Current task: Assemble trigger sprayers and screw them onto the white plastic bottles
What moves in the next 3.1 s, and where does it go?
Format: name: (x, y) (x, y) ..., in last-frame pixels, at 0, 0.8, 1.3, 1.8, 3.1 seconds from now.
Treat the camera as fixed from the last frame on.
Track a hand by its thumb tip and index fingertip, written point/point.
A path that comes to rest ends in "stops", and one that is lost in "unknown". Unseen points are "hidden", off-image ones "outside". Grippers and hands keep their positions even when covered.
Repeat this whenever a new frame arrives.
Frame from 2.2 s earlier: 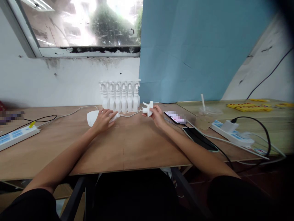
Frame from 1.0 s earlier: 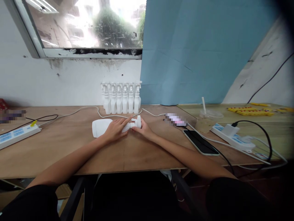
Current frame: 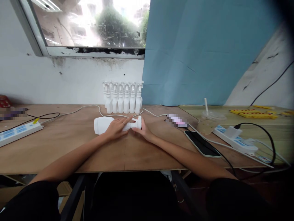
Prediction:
white plastic bottle: (108, 125) (109, 126) (109, 125) (109, 126) (122, 123)
white trigger sprayer: (138, 123) (138, 123) (138, 123) (138, 123) (143, 116)
left hand: (128, 130)/(133, 116) (128, 130)/(133, 118) (128, 129)/(131, 118) (129, 130)/(129, 125) (122, 125)/(123, 113)
right hand: (132, 127)/(136, 121) (133, 125)/(137, 122) (131, 126)/(133, 123) (131, 125)/(133, 125) (138, 120)/(140, 120)

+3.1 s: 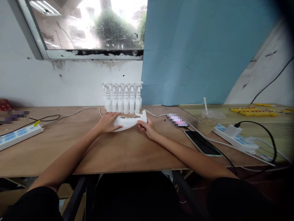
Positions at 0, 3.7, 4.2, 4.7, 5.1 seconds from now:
white plastic bottle: (121, 123) (102, 105) (102, 105) (102, 104) (116, 114)
white trigger sprayer: (143, 117) (101, 88) (101, 88) (102, 79) (122, 88)
left hand: (122, 126)/(122, 114) (124, 118)/(126, 116) (105, 105)/(100, 102) (101, 106)/(97, 99) (116, 118)/(113, 110)

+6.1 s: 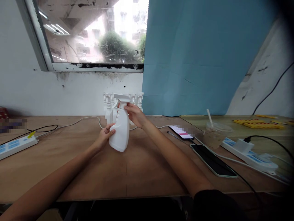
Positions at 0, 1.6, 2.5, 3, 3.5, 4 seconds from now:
white plastic bottle: (119, 133) (80, 121) (75, 121) (75, 118) (76, 118) (76, 117)
white trigger sprayer: (123, 99) (139, 126) (129, 137) stops
left hand: (115, 129)/(116, 124) (77, 125)/(74, 121) (71, 125)/(63, 123) (85, 129)/(80, 131) (85, 130)/(79, 129) (85, 128)/(82, 127)
right hand: (123, 108)/(121, 106) (139, 130)/(138, 130) (132, 142)/(130, 135) stops

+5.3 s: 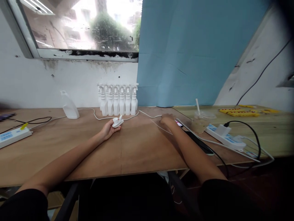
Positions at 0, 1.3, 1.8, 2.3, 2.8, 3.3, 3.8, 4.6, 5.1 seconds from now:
white trigger sprayer: (118, 122) (123, 126) (126, 130) (126, 130) (122, 125) stops
white trigger sprayer: (103, 89) (103, 89) (103, 89) (103, 89) (103, 89) (103, 89) (103, 89) (103, 88) (123, 91)
thin dark hand tool: hidden (136, 130) (137, 126) (139, 123) (139, 124) (134, 131) (149, 117) (151, 114) (147, 116)
left hand: (116, 120)/(119, 119) (125, 127)/(125, 125) (127, 133)/(130, 129) (127, 132)/(129, 129) (125, 128)/(125, 126) (125, 127)/(125, 125) (123, 129)/(123, 124) (106, 108)/(100, 103) (108, 112)/(105, 103)
right hand: (161, 121)/(162, 120) (131, 129)/(130, 130) (131, 127)/(135, 128) (132, 123)/(134, 124) (130, 122)/(132, 125) (128, 129)/(126, 129) (142, 113)/(142, 119) (147, 108)/(143, 118) (139, 113)/(137, 116)

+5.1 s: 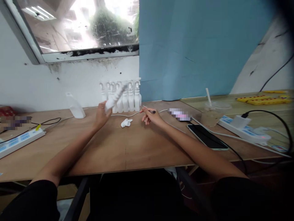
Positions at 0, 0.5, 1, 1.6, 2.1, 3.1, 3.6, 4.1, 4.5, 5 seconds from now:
white plastic bottle: (110, 103) (123, 118) (118, 126) (122, 123) (103, 116) (83, 109) stops
white trigger sprayer: (123, 88) (148, 109) (149, 107) (148, 107) (159, 101) (154, 104) (156, 102) (154, 100) (148, 107) (127, 125)
thin dark hand tool: (151, 112) (154, 112) (155, 112) (155, 113) hidden hidden hidden (159, 105) (155, 111) (140, 123)
thin translucent dip tube: hidden hidden hidden hidden (130, 110) (132, 119) (155, 130) (167, 125) (161, 122) (170, 126)
left hand: (111, 110)/(107, 102) (122, 123)/(122, 114) (118, 116)/(123, 120) (122, 125)/(123, 117) unknown
right hand: (141, 109)/(140, 113) (142, 109)/(142, 108) (143, 109)/(140, 108) (144, 107)/(142, 108) (156, 98)/(153, 99) (150, 104)/(148, 105) (152, 104)/(153, 105) (153, 103)/(156, 109) (151, 110)/(150, 108) (133, 123)/(130, 118)

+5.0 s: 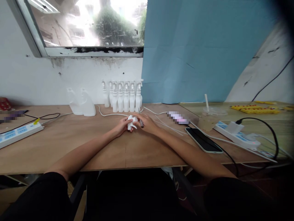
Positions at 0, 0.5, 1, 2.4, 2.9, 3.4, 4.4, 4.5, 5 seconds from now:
white trigger sprayer: (131, 123) (129, 122) (128, 122) (125, 121) (128, 122) (129, 125) (124, 122) (123, 122) (119, 118)
thin dark hand tool: (141, 123) (146, 121) (144, 122) (138, 129) (142, 126) (146, 119) (142, 127) (141, 129) (149, 119)
left hand: (133, 120)/(133, 120) (130, 115)/(131, 120) (130, 116)/(128, 119) (127, 113)/(127, 121) (129, 115)/(128, 121) (132, 118)/(129, 123) (128, 116)/(128, 123) (128, 116)/(128, 123) (120, 111)/(119, 115)
right hand: (134, 122)/(132, 117) (139, 117)/(137, 122) (136, 119)/(136, 123) (131, 127)/(129, 127) (136, 123)/(133, 126) (137, 117)/(136, 122) (134, 126)/(128, 126) (133, 128)/(127, 127) (141, 116)/(137, 119)

